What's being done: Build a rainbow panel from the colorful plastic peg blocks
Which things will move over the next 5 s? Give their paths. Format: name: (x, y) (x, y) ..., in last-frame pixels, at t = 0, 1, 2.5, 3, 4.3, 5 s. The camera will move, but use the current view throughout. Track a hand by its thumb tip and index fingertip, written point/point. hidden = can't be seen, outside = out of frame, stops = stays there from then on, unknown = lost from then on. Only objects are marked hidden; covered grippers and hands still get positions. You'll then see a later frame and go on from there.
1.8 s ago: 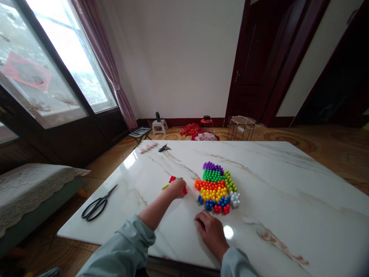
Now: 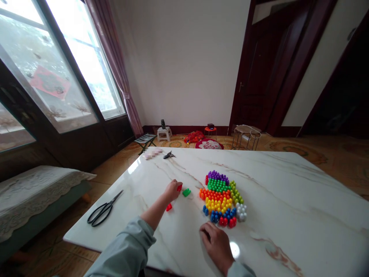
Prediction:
dark red peg block: (179, 188) (206, 184) stops
bright red peg block: (169, 207) (169, 207) (184, 220) (200, 227) (236, 225) (233, 225)
left hand: (178, 193)/(182, 189) (203, 183)/(203, 182) (187, 221)/(188, 215) (197, 229)/(201, 227) (201, 233)/(205, 231) (171, 197)/(174, 195)
right hand: (204, 231)/(201, 235) (205, 232)/(202, 234) (205, 231)/(202, 234) (205, 235)/(199, 225) (236, 228)/(240, 223) (210, 241)/(207, 237)

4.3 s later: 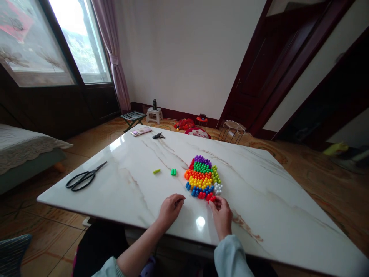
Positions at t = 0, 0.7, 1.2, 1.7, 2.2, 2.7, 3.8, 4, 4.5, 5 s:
lime green peg block: (157, 171) (158, 173) (189, 204) (191, 205) (207, 187) (214, 163) (213, 168) stops
left hand: (183, 203)/(186, 202) (158, 173)/(161, 172) (187, 203)/(187, 202) (188, 205)/(188, 204) (182, 184)/(180, 188) (182, 183)/(180, 187) (182, 183)/(180, 187) (182, 183)/(180, 187) (181, 183)/(180, 186) (178, 182)/(178, 173)
right hand: (212, 201)/(216, 198) (189, 209)/(187, 207) (188, 206)/(188, 201) (190, 205)/(187, 203) (208, 191)/(209, 188) (217, 162)/(216, 162) (214, 163)/(213, 167) (215, 160)/(215, 160) (182, 199)/(179, 200) (180, 200)/(180, 204)

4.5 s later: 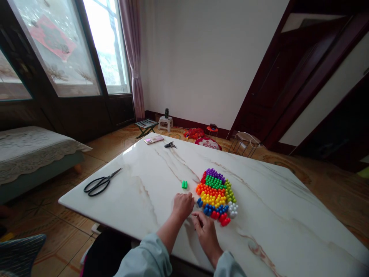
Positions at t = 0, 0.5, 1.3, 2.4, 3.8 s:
green peg block: (184, 185) (185, 184) (199, 211) (229, 181) hidden
left hand: (192, 198)/(190, 201) (189, 196)/(189, 186) (195, 212)/(199, 209) (187, 203)/(193, 195) (187, 203)/(193, 195)
right hand: (193, 217)/(190, 217) (192, 217)/(191, 222) (200, 213)/(196, 210) (229, 181)/(227, 178) (285, 159)/(335, 154)

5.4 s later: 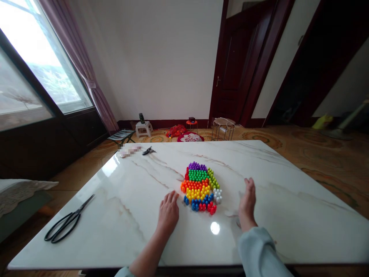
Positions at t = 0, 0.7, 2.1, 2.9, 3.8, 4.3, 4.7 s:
bunch of colorful peg blocks: (200, 187) (200, 186) (177, 184) (183, 183) (157, 186) (153, 185) (149, 188)
left hand: (176, 204)/(179, 194) (208, 214)/(201, 189) (153, 204)/(146, 189) (158, 207)/(157, 192) (160, 208)/(155, 191) (160, 209)/(155, 191) (158, 206)/(152, 190)
right hand: (253, 185)/(252, 178) (211, 189)/(214, 181) (150, 195)/(158, 183) (206, 165)/(207, 162) (165, 183)/(165, 175) (173, 160)/(176, 162) (159, 172)/(162, 169)

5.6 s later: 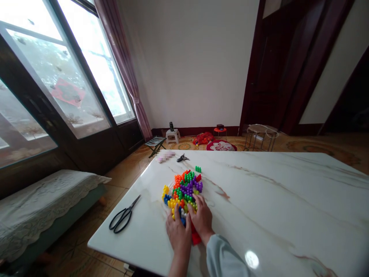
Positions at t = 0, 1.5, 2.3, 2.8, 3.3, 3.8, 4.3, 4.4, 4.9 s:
bunch of colorful peg blocks: (184, 196) (189, 195) (207, 197) (197, 191) (204, 194) (213, 208) (216, 206) (214, 206) (210, 202)
small purple peg block: hidden hidden (217, 175) (233, 162) stops
left hand: (185, 215)/(178, 206) (174, 190)/(169, 188) (213, 183)/(213, 178) (183, 177)/(178, 173) (194, 177)/(191, 173) (208, 219)/(202, 195) (218, 207)/(217, 192) (218, 199)/(218, 187) (195, 170)/(189, 166)
right hand: (191, 204)/(192, 195) (195, 184)/(198, 179) (221, 184)/(219, 181) (194, 170)/(197, 164) (197, 175)/(197, 171) (221, 207)/(219, 195) (223, 213)/(218, 198) (233, 219)/(227, 200) (237, 228)/(229, 204)

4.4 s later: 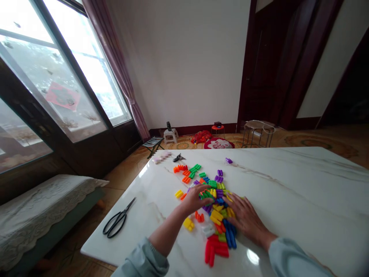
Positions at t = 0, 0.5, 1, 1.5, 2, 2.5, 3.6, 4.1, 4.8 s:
bunch of colorful peg blocks: (209, 206) (207, 202) (208, 200) (219, 197) (219, 197) (207, 206) (211, 206) stops
small purple peg block: (229, 161) (229, 161) (229, 161) (224, 166) (217, 172) hidden hidden hidden hidden
left hand: (211, 199)/(212, 187) (190, 170)/(185, 166) (201, 170)/(201, 174) (233, 167)/(236, 161) (218, 171)/(219, 171) (206, 174)/(203, 169) (200, 187)/(197, 177) stops
right hand: (227, 219)/(222, 199) (231, 227)/(224, 204) (231, 225)/(224, 203) (230, 225)/(225, 204) (231, 222)/(224, 202) stops

